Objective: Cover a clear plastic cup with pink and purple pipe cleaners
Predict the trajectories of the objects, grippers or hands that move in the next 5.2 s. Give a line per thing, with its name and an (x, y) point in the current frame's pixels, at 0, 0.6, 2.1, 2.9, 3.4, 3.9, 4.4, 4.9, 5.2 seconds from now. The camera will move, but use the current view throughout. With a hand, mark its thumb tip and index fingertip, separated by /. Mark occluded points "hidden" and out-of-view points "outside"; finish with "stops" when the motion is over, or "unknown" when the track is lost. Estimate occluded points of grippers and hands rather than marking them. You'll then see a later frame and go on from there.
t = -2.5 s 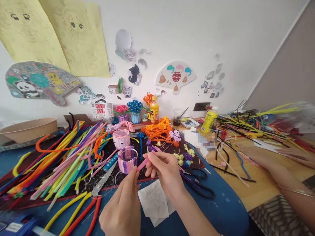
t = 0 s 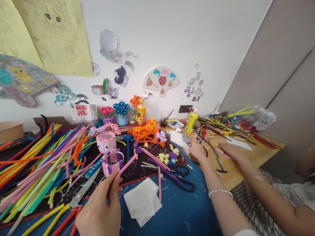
folded pink pipe cleaner: (127, 165) (129, 164) (119, 173) (124, 175) (124, 176) (121, 172) (121, 174) (121, 172) (122, 176)
left hand: (115, 179)/(115, 174) (117, 178)/(116, 173) (115, 175)/(116, 176) (117, 181)/(120, 176) (115, 182)/(120, 178) (119, 176)/(120, 175) (116, 178)/(118, 180) (117, 176)/(119, 177) (124, 178)/(123, 183)
right hand: (186, 143)/(189, 140) (200, 132)/(197, 126) (118, 174)/(120, 177) (123, 179)/(128, 183) (123, 180)/(128, 184) (122, 172)/(125, 179) (121, 174)/(121, 179) (122, 172)/(122, 182) (123, 174)/(124, 184)

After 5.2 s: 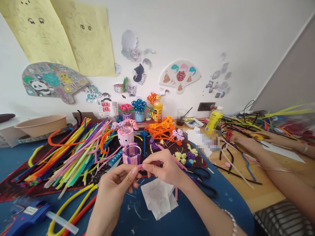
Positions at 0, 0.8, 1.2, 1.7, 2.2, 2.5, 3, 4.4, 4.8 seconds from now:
folded pink pipe cleaner: (140, 167) (142, 168) (144, 168) (145, 171) (145, 154) (144, 160) (137, 160) (134, 159) (130, 163)
left hand: (142, 168)/(141, 173) (142, 169)/(141, 171) (141, 170)/(142, 167) (140, 171)/(143, 173) (139, 168)/(140, 162) (141, 167)/(141, 161) (133, 164)/(129, 162) unknown
right hand: (141, 165)/(141, 175) (142, 167)/(141, 176) (145, 166)/(148, 175) (144, 169)/(148, 177) (145, 155)/(143, 160) (143, 160)/(143, 161) (143, 162)/(142, 157) (146, 160)/(143, 160) (143, 165)/(141, 164)

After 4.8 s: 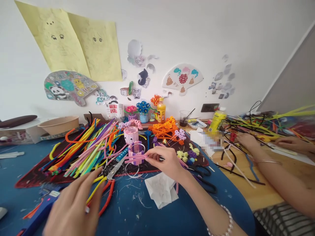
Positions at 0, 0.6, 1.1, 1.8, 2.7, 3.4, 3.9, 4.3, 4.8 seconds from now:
folded pink pipe cleaner: (135, 157) (139, 159) (140, 161) (142, 163) (142, 163) (142, 163) (141, 159) (140, 161) (137, 161)
right hand: (146, 159)/(145, 159) (146, 162)/(144, 161) (143, 163)/(143, 162) (142, 162)/(146, 165) (141, 163)/(144, 167) (142, 161)/(144, 167) (144, 161)/(142, 159) (145, 162)/(143, 161) (146, 159)/(146, 160)

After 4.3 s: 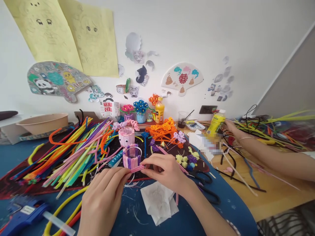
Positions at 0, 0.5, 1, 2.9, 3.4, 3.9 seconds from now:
blue hot glue gun: (26, 215) (26, 215) (26, 215) hidden hidden (97, 200)
left hand: (128, 176)/(130, 173) (126, 175)/(126, 168) (124, 174)/(123, 169) unknown

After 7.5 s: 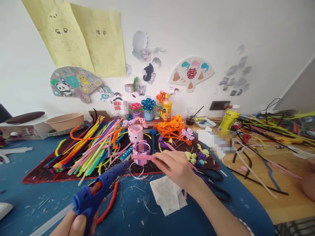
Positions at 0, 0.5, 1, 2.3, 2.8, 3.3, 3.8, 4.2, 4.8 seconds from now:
folded pink pipe cleaner: (142, 157) (143, 155) (140, 161) (140, 180) (139, 180) (141, 186) (141, 186) (140, 186) (140, 182)
right hand: (155, 159)/(154, 160) (156, 157)/(155, 159) (153, 163)/(153, 165) (149, 181)/(150, 182) (146, 182)/(148, 186) (147, 189)/(149, 193) (148, 189)/(150, 192) (149, 187)/(151, 191) (149, 182)/(151, 185)

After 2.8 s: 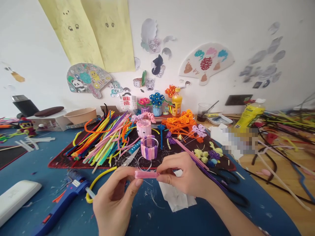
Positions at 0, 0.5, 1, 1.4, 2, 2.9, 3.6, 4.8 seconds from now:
folded pink pipe cleaner: (146, 174) (148, 180) (148, 180) (147, 180) (148, 176) (163, 152) (167, 148) (164, 145)
left hand: (140, 176)/(139, 175) (143, 180)/(142, 181) (142, 181)/(141, 183) (136, 179)/(136, 177) (132, 178)/(132, 182) (148, 155)/(147, 153) (147, 148)/(149, 151) (155, 153)/(158, 154)
right hand: (154, 177)/(156, 180) (154, 184)/(156, 187) (155, 184)/(158, 186) (156, 182)/(158, 186) (156, 177)/(159, 180) (181, 153)/(176, 155) (178, 149)/(178, 153) (166, 147)/(170, 154)

